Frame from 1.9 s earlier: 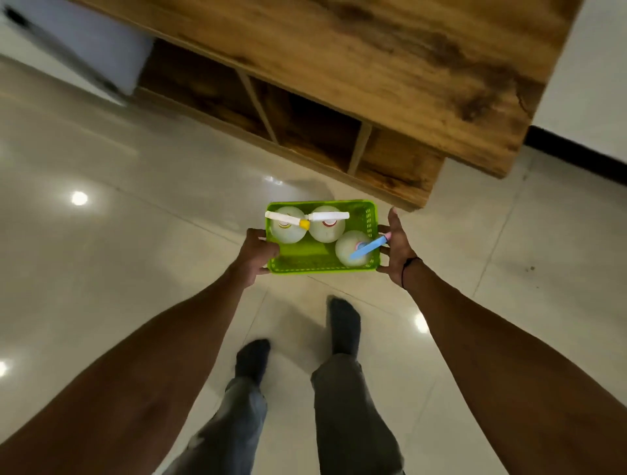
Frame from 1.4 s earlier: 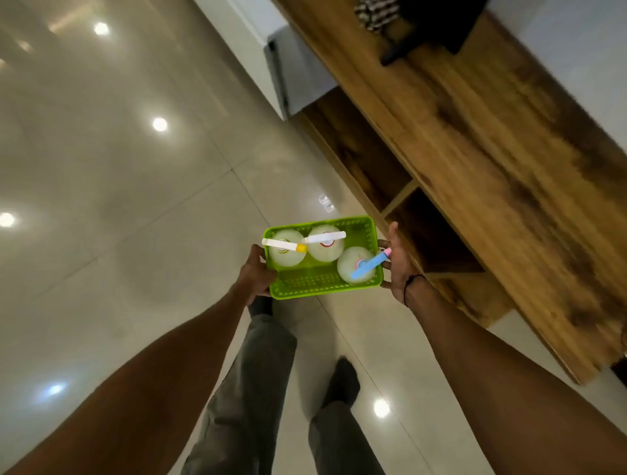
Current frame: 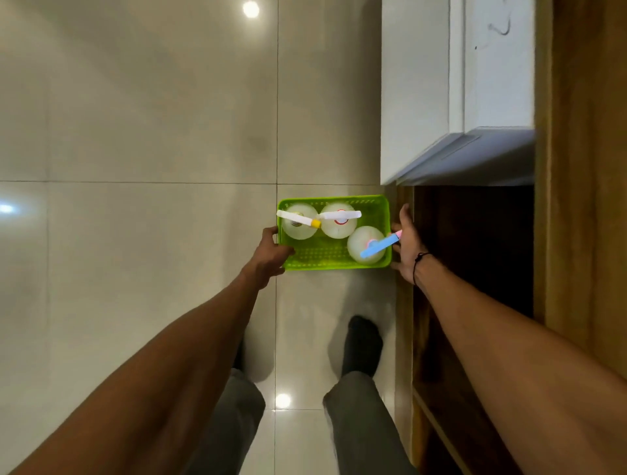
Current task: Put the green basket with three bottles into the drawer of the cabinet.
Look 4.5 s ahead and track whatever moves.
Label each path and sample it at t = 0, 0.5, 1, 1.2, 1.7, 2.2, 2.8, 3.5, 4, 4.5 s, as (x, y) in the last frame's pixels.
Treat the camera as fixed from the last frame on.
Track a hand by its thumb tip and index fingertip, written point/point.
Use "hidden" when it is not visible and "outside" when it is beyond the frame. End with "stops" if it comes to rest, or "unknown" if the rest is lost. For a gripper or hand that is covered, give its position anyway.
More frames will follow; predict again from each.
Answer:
green basket with three spray bottles: (334, 233) (332, 234) (332, 234) (332, 234) (332, 234) (332, 234) (332, 234) (331, 238) (332, 264) outside
white cabinet drawer: (419, 78) (419, 78) (415, 21) (411, 19) (375, 14) (349, 24) (331, 38) stops
left hand: (290, 252)/(281, 230) (257, 241)/(257, 222) (292, 186)/(300, 174) (321, 145)/(327, 158) (264, 79)/(281, 108) (196, 149)/(233, 177) (261, 198)/(268, 218) (274, 204)/(288, 227) (191, 180)/(235, 234) unknown
right hand: (405, 206)/(384, 220) (410, 199)/(397, 216) (405, 199)/(396, 175) (393, 200)/(383, 170) (307, 191)/(291, 168) (321, 173)/(308, 165) (396, 188)/(392, 214) (403, 189)/(382, 219) (535, 137)/(452, 217) unknown

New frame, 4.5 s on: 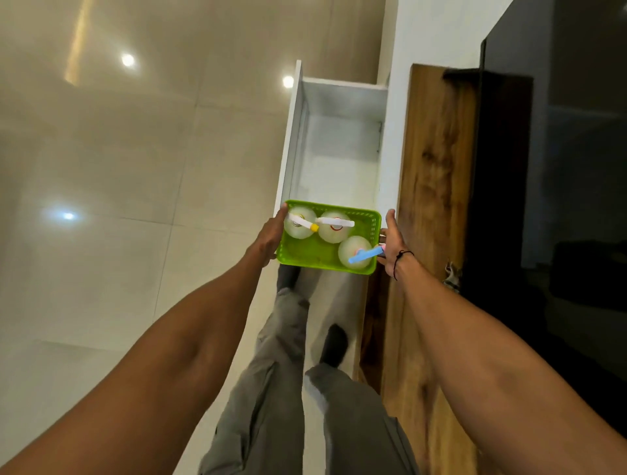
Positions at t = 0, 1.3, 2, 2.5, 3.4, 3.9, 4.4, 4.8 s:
green basket with three spray bottles: (329, 238) (331, 189) (330, 189) (329, 184) (329, 198) (326, 186) stops
white cabinet drawer: (335, 157) (335, 157) (335, 157) (335, 157) (335, 157) (336, 169) (342, 168) (358, 170)
left hand: (285, 203)/(290, 219) (297, 179)/(306, 200) (300, 177)/(304, 200) (311, 181)/(309, 195) (304, 174)/(308, 187) (298, 159)/(292, 163) (286, 150)/(287, 165) (319, 158)/(318, 171)
right hand: (392, 208)/(379, 225) (355, 146)/(361, 173) (354, 153)/(361, 176) (341, 166)/(351, 173) (339, 177)/(353, 195) (328, 166)/(338, 166) (291, 206)/(284, 197) (317, 206)/(307, 197)

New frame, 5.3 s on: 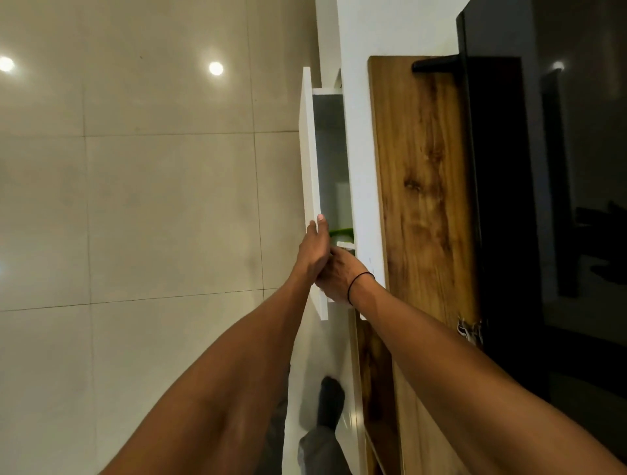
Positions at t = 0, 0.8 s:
white cabinet drawer: (331, 196) (340, 186)
left hand: (322, 214)/(317, 222) (362, 222)/(353, 229)
right hand: (335, 279)/(317, 263) (347, 288)/(346, 271)

